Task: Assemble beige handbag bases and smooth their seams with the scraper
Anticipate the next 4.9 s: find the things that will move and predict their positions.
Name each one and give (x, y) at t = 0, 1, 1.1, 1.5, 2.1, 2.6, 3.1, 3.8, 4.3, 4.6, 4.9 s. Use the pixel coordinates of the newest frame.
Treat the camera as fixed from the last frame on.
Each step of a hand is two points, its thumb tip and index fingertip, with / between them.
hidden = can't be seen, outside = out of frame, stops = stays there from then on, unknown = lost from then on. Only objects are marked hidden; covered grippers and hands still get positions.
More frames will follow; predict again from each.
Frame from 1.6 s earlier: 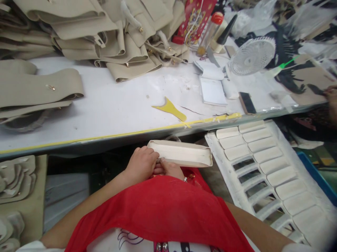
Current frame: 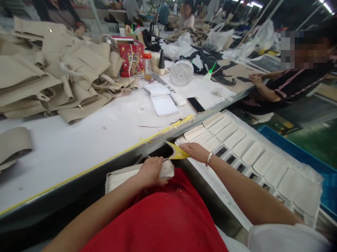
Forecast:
beige handbag with white base: (136, 176) (139, 175) (139, 174) (139, 174) (139, 175) (139, 175) (149, 176) (149, 181) (146, 178) (142, 179) (139, 181)
yellow scraper: (178, 152) (175, 160) (176, 160) (175, 160) (177, 162) (177, 163) (175, 164) (175, 167) (166, 163) (146, 163) (123, 170)
left hand: (167, 183)/(164, 161) (170, 182)/(164, 163) (170, 180)/(163, 158) (170, 182)/(163, 154) (170, 184)/(165, 154) (170, 182)/(166, 155) (168, 156)/(166, 146) (164, 162)/(167, 162) (149, 167)/(151, 163) (99, 174)/(109, 168) (87, 177)/(107, 168)
right hand: (179, 145)/(181, 152) (165, 152)/(171, 156) (166, 151)/(171, 156) (167, 151)/(172, 157) (168, 152)/(173, 158) (169, 153)/(173, 159) (170, 154)/(173, 159) (165, 159)/(171, 162) (151, 159)/(158, 158) (131, 159)/(141, 159) (107, 166)/(120, 164)

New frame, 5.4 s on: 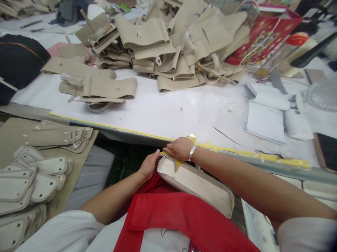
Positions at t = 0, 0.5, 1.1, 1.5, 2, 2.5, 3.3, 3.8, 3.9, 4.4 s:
beige handbag with white base: (195, 185) (200, 187) (194, 188) (190, 180) (189, 178) (187, 176) (197, 189) (210, 195) (211, 195) (207, 189)
yellow scraper: (177, 160) (181, 167) (226, 202) (265, 231) (240, 242) (241, 236) (252, 212) (264, 222) (265, 222) (259, 218)
left hand: (159, 150)/(168, 155) (165, 156)/(170, 156) (171, 160)/(172, 155) (213, 218)/(219, 182) (210, 208)/(227, 186) (209, 205)/(226, 184) (235, 210)/(241, 204) (236, 210)/(241, 208) (238, 211)/(243, 209) (241, 210)/(234, 204)

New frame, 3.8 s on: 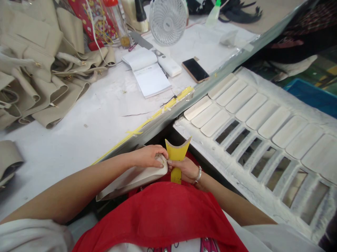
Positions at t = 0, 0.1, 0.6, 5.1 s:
yellow scraper: (177, 155) (178, 155) (177, 154) (170, 154)
left hand: (162, 166)/(167, 159) (162, 166)/(167, 159) (164, 162)/(162, 161) (155, 170)/(166, 165)
right hand: (168, 162)/(169, 163) (169, 162)/(170, 164) (168, 160)/(169, 162) (162, 156)/(162, 162)

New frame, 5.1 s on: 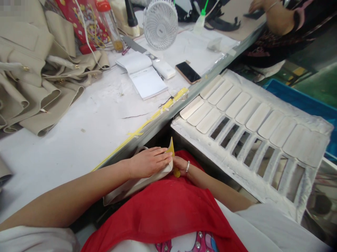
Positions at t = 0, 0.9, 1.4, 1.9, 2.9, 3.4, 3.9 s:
beige handbag with white base: (138, 182) (132, 177) (134, 175) (132, 176) (129, 176) (129, 176) (130, 182)
yellow scraper: (172, 152) (188, 158) (182, 155) (176, 153) (177, 174) (173, 175) (197, 146)
left hand: (162, 167)/(172, 161) (169, 180)/(170, 159) (169, 176)/(170, 158) (167, 174)/(169, 158) (164, 182)/(166, 157) (163, 181)/(163, 151) (165, 181)/(160, 154)
right hand: (165, 154)/(165, 160) (179, 158)/(180, 164) unknown

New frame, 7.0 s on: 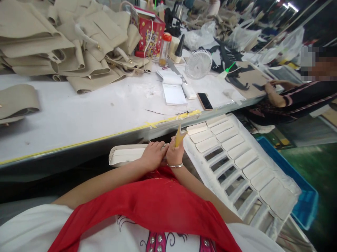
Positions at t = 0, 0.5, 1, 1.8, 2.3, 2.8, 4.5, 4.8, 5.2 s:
beige handbag with white base: (138, 155) (137, 156) (138, 155) (141, 156) (144, 153) (151, 150) (149, 150) (144, 151) (138, 153)
yellow scraper: (179, 139) (190, 147) (193, 133) (193, 141) (180, 149) (180, 147) (194, 138) (188, 141) (160, 132)
left hand: (166, 159)/(168, 147) (167, 165)/(166, 145) (168, 166)/(167, 144) (171, 167)/(170, 143) (171, 165)/(173, 144) (172, 163)/(175, 150) (174, 162)/(174, 145) (172, 162)/(175, 139) (108, 147)/(109, 137)
right hand: (174, 138)/(173, 139) (180, 142)/(178, 146) (186, 131)/(184, 135) (185, 140)/(185, 145) (177, 152)/(173, 155) (177, 150)/(175, 155) (188, 133)/(182, 139) (178, 136)/(174, 142) (154, 135)/(156, 138)

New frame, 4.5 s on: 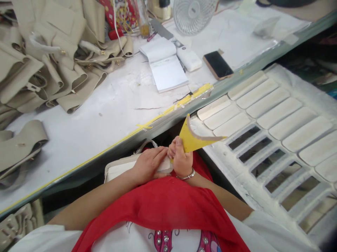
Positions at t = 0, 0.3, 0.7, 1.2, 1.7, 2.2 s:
beige handbag with white base: (134, 167) (130, 168) (115, 180) (121, 177) stops
yellow scraper: (191, 141) (181, 149) (133, 149) (105, 167) (106, 200) (101, 198)
left hand: (169, 175)/(168, 150) (168, 175)/(167, 145) (82, 179)/(86, 163) (92, 178)/(105, 164) (93, 180)/(103, 164) (81, 179)/(103, 164)
right hand: (178, 138)/(174, 144) (163, 145)/(163, 150) (124, 156)/(135, 153) (96, 172)/(112, 170) (100, 208)/(112, 207) (96, 200)/(101, 202)

